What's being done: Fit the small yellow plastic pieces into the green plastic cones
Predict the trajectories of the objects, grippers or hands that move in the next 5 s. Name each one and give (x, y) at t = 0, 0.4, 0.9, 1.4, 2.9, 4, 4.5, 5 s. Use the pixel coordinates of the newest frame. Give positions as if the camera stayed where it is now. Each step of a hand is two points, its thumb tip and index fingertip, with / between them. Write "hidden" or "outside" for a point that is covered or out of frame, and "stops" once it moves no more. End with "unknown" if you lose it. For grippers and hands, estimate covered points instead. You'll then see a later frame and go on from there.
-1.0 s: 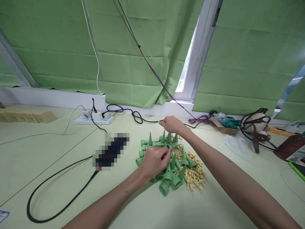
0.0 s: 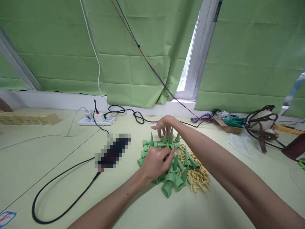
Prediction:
green plastic cone: hidden (163, 135) (165, 127) (169, 124) (166, 142) (167, 144) stops
left hand: (172, 151)/(165, 162) (173, 151)/(165, 163) (173, 151)/(165, 162) (167, 142)/(164, 134) (170, 144)/(168, 138) (170, 146)/(171, 141) stops
right hand: (147, 129)/(161, 138) (149, 127)/(162, 136) (159, 121)/(166, 127) (170, 114)/(174, 126) (182, 144)/(181, 148) (183, 149)/(174, 149) (180, 149)/(174, 149) (181, 149)/(177, 151)

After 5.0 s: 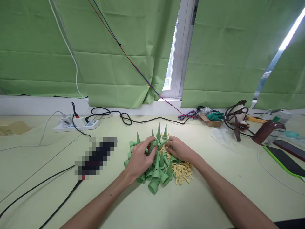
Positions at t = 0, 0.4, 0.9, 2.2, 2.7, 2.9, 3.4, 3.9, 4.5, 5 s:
green plastic cone: (152, 146) (153, 145) (151, 141) (153, 139) (155, 140) (156, 140) (158, 142) (157, 140) (158, 142) (159, 141)
small yellow plastic piece: hidden hidden (165, 147) (164, 141) (165, 140) (164, 140) (163, 140) (163, 141) (165, 141) (166, 141)
left hand: (156, 146)/(157, 142) (156, 146)/(156, 142) (154, 143)/(154, 137) (157, 142)/(154, 140) (155, 140)/(154, 141) (155, 141)/(156, 141) (157, 144)/(159, 142) (156, 146)/(160, 143) (158, 150)/(161, 143) (157, 151)/(163, 144)
right hand: (167, 148)/(165, 150) (166, 148)/(167, 151) (166, 147)/(167, 151) (166, 142)/(166, 145) (166, 141)/(165, 137) (167, 141)/(164, 141) (166, 142)/(162, 142) (166, 142)/(162, 144) (167, 141)/(165, 146) (168, 140)/(167, 146)

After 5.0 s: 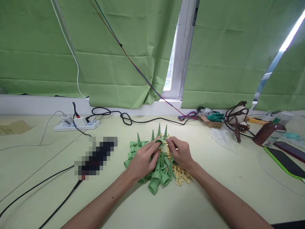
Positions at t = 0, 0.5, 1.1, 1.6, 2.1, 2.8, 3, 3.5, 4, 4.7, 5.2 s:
left hand: (158, 151)/(163, 144) (158, 151)/(163, 145) (157, 149)/(157, 141) (160, 147)/(161, 140) (159, 148)/(163, 142) (157, 147)/(162, 142) (155, 144)/(158, 140) (156, 145)/(161, 141) (155, 146)/(162, 141) (154, 144)/(155, 138) (157, 143)/(157, 145)
right hand: (168, 141)/(167, 146) (170, 140)/(167, 146) (171, 140)/(166, 143) (169, 142)/(165, 144) (168, 143)/(163, 145) (167, 142)/(163, 145) (166, 144)/(161, 139) (165, 144)/(162, 144) (165, 144)/(164, 147) (164, 146)/(164, 147) (166, 144)/(163, 146)

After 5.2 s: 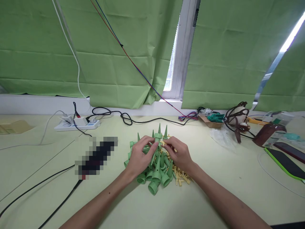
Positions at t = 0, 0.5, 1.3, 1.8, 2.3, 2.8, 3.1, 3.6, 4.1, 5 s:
green plastic cone: (158, 140) (160, 139) (161, 142) (159, 138) (160, 139) (161, 145) (160, 145) (159, 142) (162, 141) (158, 145)
left hand: (157, 143)/(157, 145) (158, 144)/(158, 144) (154, 143)/(154, 138) (158, 145)/(160, 142) (158, 147)/(160, 142) (157, 148)/(163, 142) (155, 146)/(158, 138) (158, 144)/(158, 147) (159, 147)/(162, 145) (152, 140)/(155, 151)
right hand: (166, 144)/(163, 146) (166, 144)/(164, 146) (170, 142)/(169, 148) (167, 143)/(165, 146) (167, 144)/(165, 147) (168, 143)/(169, 153) (167, 144)/(168, 151) (167, 143)/(166, 147) (168, 144)/(169, 152) (166, 144)/(165, 147)

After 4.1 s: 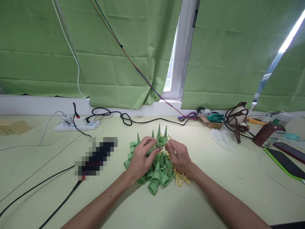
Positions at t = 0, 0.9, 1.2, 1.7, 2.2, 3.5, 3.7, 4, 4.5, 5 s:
green plastic cone: (162, 141) (158, 146) (157, 146) (159, 140) (161, 142) (159, 143) (160, 141) (161, 142) (159, 144) (157, 145)
left hand: (158, 147)/(161, 146) (152, 141)/(155, 152) (153, 141)/(156, 150) (159, 147)/(161, 142) (159, 150)/(163, 141) (160, 146)/(158, 151) (160, 147)/(160, 150) (158, 147)/(163, 144) (155, 142)/(154, 152) (155, 141)/(148, 153)
right hand: (168, 144)/(168, 153) (166, 144)/(165, 148) (165, 145)/(164, 148) (167, 144)/(165, 147) (168, 144)/(170, 154) (166, 145)/(164, 149) (167, 145)/(167, 152) (168, 145)/(170, 154) (168, 144)/(166, 150) (163, 148)/(161, 150)

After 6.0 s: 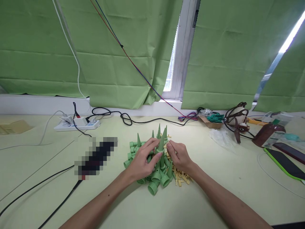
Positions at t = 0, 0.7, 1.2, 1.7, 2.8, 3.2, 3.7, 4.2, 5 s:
left hand: (161, 153)/(166, 143) (156, 148)/(162, 141) (159, 144)/(157, 153) (160, 148)/(162, 149) (157, 140)/(155, 152) (161, 149)/(162, 145) (157, 149)/(164, 144) (157, 144)/(156, 138) (161, 147)/(161, 147)
right hand: (168, 144)/(172, 154) (167, 145)/(170, 154) (166, 145)/(165, 149) (168, 144)/(171, 154) (164, 149)/(162, 150) (167, 146)/(170, 156) (167, 146)/(170, 156) (168, 144)/(167, 151) (166, 147)/(167, 154)

